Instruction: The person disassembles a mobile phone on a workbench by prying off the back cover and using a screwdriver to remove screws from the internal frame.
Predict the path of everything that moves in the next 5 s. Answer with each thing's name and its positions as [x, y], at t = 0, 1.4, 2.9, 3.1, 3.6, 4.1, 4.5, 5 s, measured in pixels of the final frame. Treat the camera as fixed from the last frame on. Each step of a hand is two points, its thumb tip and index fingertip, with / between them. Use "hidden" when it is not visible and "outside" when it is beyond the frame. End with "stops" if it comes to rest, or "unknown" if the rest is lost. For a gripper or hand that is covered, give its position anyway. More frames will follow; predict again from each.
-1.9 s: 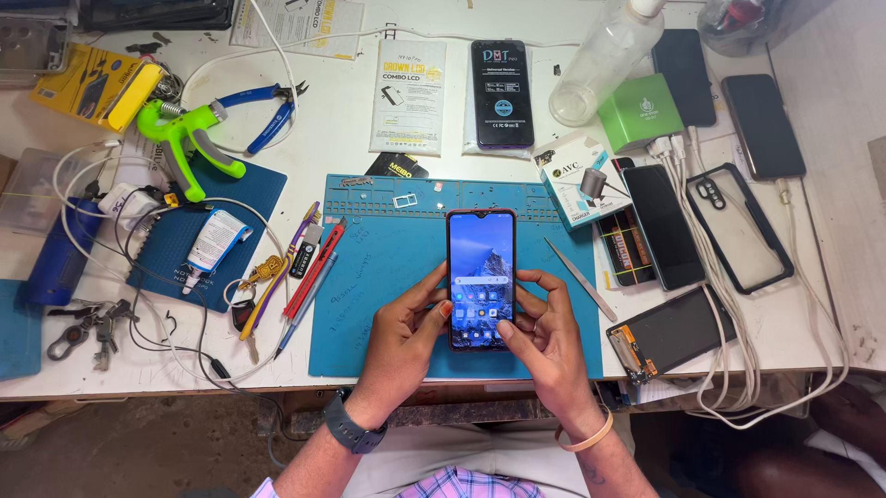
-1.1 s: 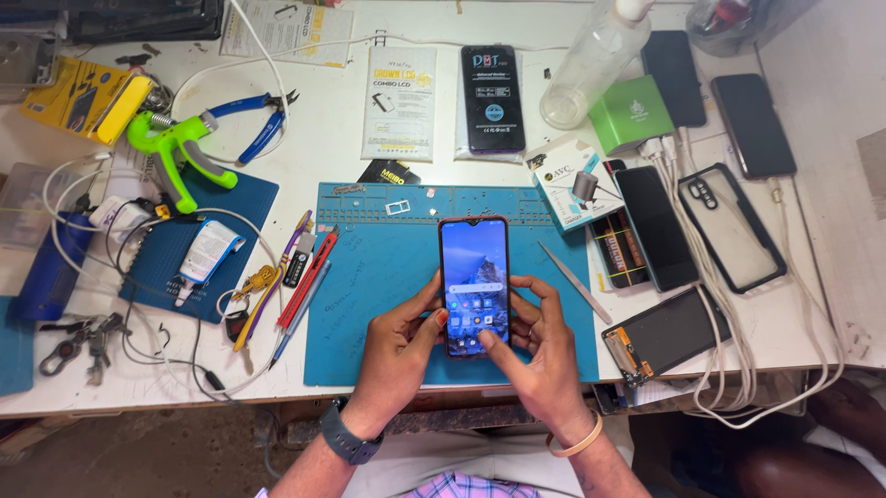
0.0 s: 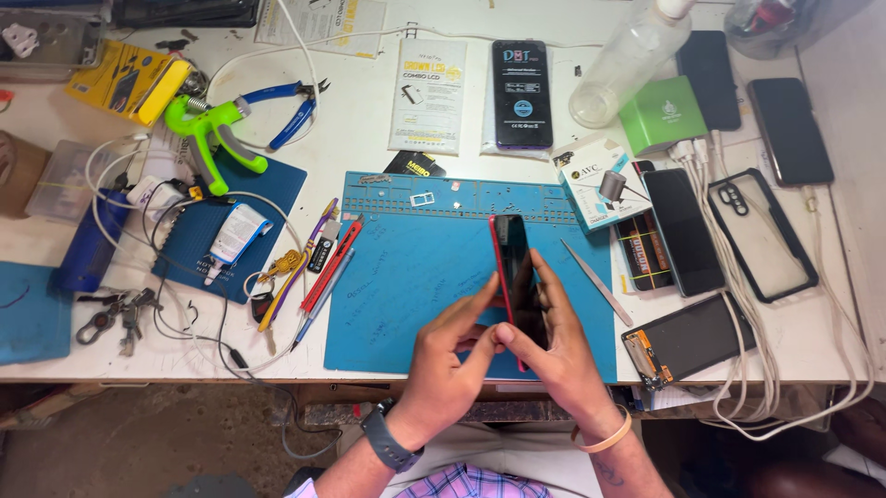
left hand: [497, 332]/[497, 274] [398, 288]/[407, 279] [485, 271]/[501, 270] [485, 271]/[501, 270] [486, 272]/[501, 271] [473, 275]/[485, 278] [381, 233]/[370, 223] [373, 222]/[359, 221]
right hand: [501, 328]/[533, 252] [507, 332]/[526, 261] [502, 337]/[537, 255] [502, 338]/[537, 255] [503, 342]/[537, 256] [489, 343]/[534, 255] [488, 333]/[535, 251] [518, 323]/[541, 257]

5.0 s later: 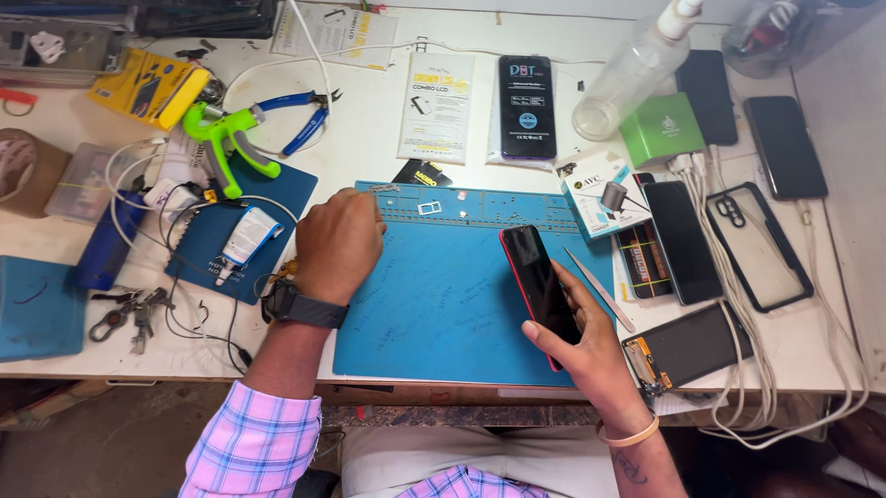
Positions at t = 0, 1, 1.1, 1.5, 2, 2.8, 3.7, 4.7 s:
smartphone: [541, 290] [532, 298] [534, 300] [529, 297] [516, 304] [519, 301] [519, 308] [516, 294]
left hand: [383, 225]/[370, 224] [376, 229]/[367, 225] [375, 227]/[367, 224] [365, 223]/[363, 222] [446, 269]/[453, 258] [492, 297]/[490, 291] [491, 307]/[490, 305] [470, 279]/[480, 280]
right hand: [526, 327]/[548, 263] [535, 333]/[540, 270] [538, 328]/[537, 270] [546, 337]/[530, 278] [535, 337]/[519, 291] [532, 335]/[524, 287] [519, 345]/[533, 276] [490, 335]/[547, 266]

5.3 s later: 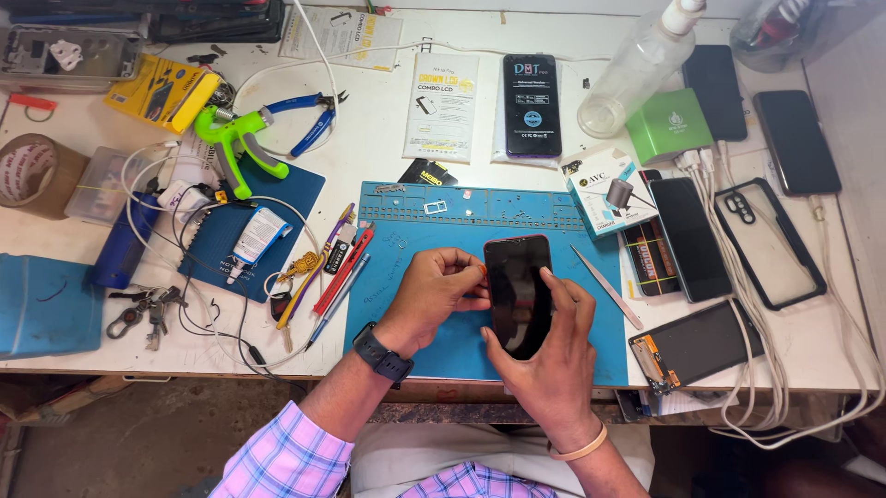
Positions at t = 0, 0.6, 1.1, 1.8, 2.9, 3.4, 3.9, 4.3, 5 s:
smartphone: [521, 295] [527, 295] [516, 293] [507, 294] [533, 275] [534, 279] [534, 284] [540, 288] [529, 287]
SIM tray with red card: hidden hidden [475, 267] [425, 233] stops
left hand: [481, 267]/[488, 273] [486, 266]/[495, 254] [466, 265]/[477, 259] [418, 231]/[422, 223] [500, 351]/[514, 300] [501, 353]/[516, 303] [502, 356]/[512, 315] [511, 360]/[518, 315] [494, 359]/[513, 335]
right hand: [488, 334]/[550, 268] [484, 330]/[565, 280] [480, 331]/[557, 276] [484, 336]/[541, 264] [529, 270]/[566, 210] [531, 273]/[566, 214] [529, 276]/[569, 213] [534, 284]/[570, 217] [517, 293]/[561, 216]

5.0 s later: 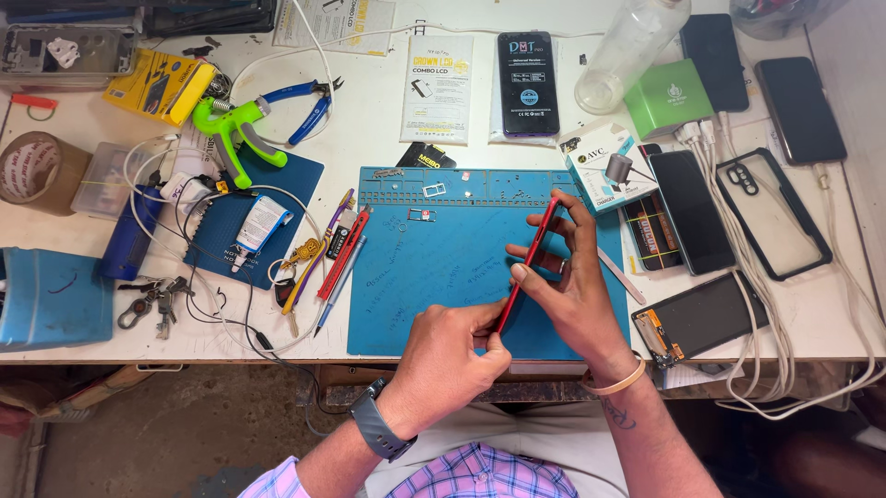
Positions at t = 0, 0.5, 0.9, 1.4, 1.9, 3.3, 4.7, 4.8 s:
smartphone: [527, 266] [527, 268] [527, 268] [526, 267] [530, 262] [518, 276] [549, 266] [551, 266]
red phone back cover: [525, 264] [524, 267] [524, 266] [524, 265] [529, 260] [515, 276] [542, 264] [544, 264]
left hand: [494, 338]/[513, 314] [497, 343]/[507, 311] [495, 343]/[499, 334] [506, 334]/[503, 316] [513, 316]/[504, 311] [532, 252]/[509, 273] [506, 332]/[515, 288] [506, 331]/[517, 285]
right hand: [516, 272]/[557, 193] [514, 273]/[560, 196] [510, 277]/[555, 197] [513, 274]/[556, 197] [516, 274]/[553, 195] [532, 253]/[539, 198] [580, 223]/[566, 203] [579, 221]/[565, 206]

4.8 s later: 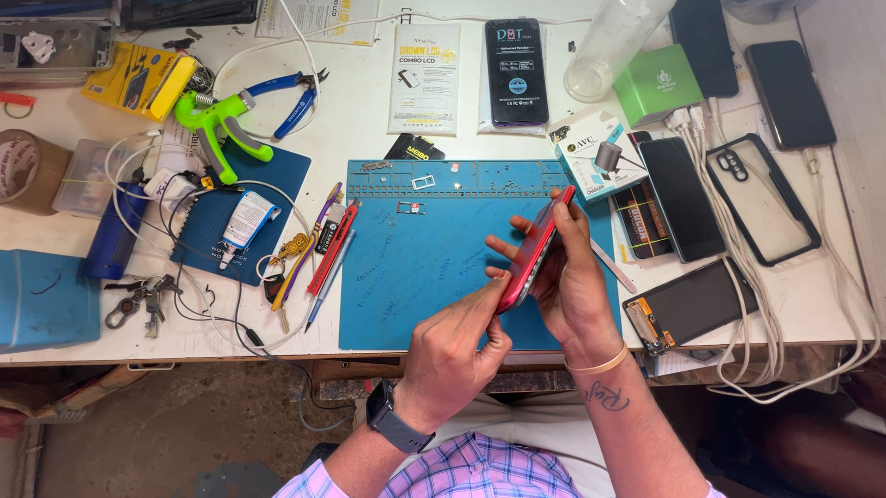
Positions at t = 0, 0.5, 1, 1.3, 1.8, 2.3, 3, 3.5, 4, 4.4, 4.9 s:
smartphone: [539, 253] [536, 262] [506, 263] [509, 246] [512, 238] [505, 240] [519, 219] [525, 219] [524, 216] [522, 217] [513, 232]
red phone back cover: [532, 252] [532, 259] [502, 263] [506, 246] [511, 237] [503, 239] [518, 218] [523, 216] [521, 212] [521, 213] [511, 229]
left hand: [495, 319]/[504, 273] [499, 328]/[516, 278] [531, 333]/[522, 209] [531, 296]/[500, 224] [496, 275]/[502, 237] [487, 279]/[493, 252] [503, 265]/[510, 208] [494, 284]/[502, 220] [488, 287]/[494, 227] [487, 288]/[495, 232] [480, 303]/[484, 256]
right hand: [566, 207]/[552, 193] [566, 213]/[534, 217] [513, 256]/[499, 248] [501, 296]/[505, 233] [492, 280]/[514, 219] [486, 282]/[501, 231] [513, 247]/[528, 196] [537, 217]/[545, 173] [547, 194]/[550, 157] [555, 169]/[551, 139] [548, 165]/[536, 166]

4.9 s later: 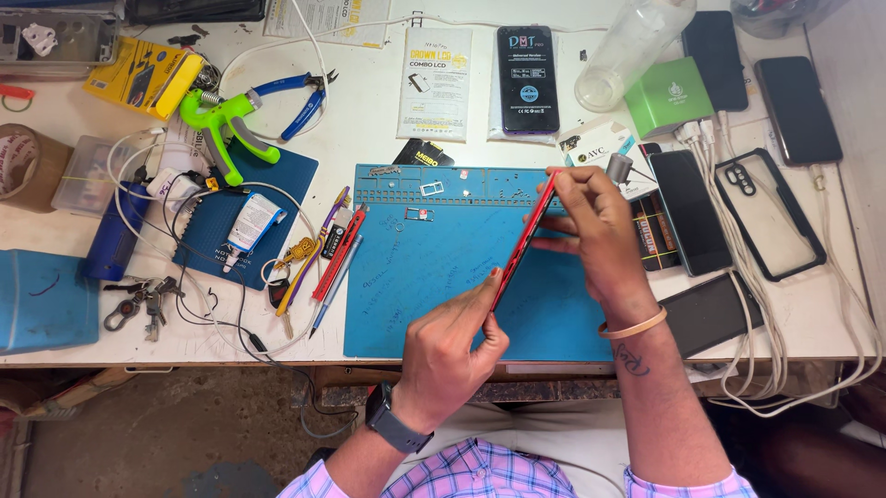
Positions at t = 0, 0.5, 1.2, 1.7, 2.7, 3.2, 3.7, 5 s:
smartphone: [525, 243] [516, 252] [521, 246] [513, 260] [511, 260] [518, 257] [525, 260] [558, 277]
red phone back cover: [522, 241] [513, 249] [517, 243] [508, 258] [507, 257] [510, 253] [508, 251] [469, 237]
left hand: [488, 315]/[496, 269] [486, 318]/[492, 271] [487, 318]/[491, 272] [510, 268]/[507, 216] [520, 260]/[510, 213] [474, 326]/[482, 286] [471, 316]/[480, 289] [417, 283]/[428, 259]
right hand: [563, 177]/[548, 176] [551, 184]/[544, 185] [555, 188]/[542, 186] [536, 204]/[526, 181] [532, 212]/[530, 185] [543, 211]/[547, 190] [552, 213]/[551, 189] [600, 261]/[604, 240]

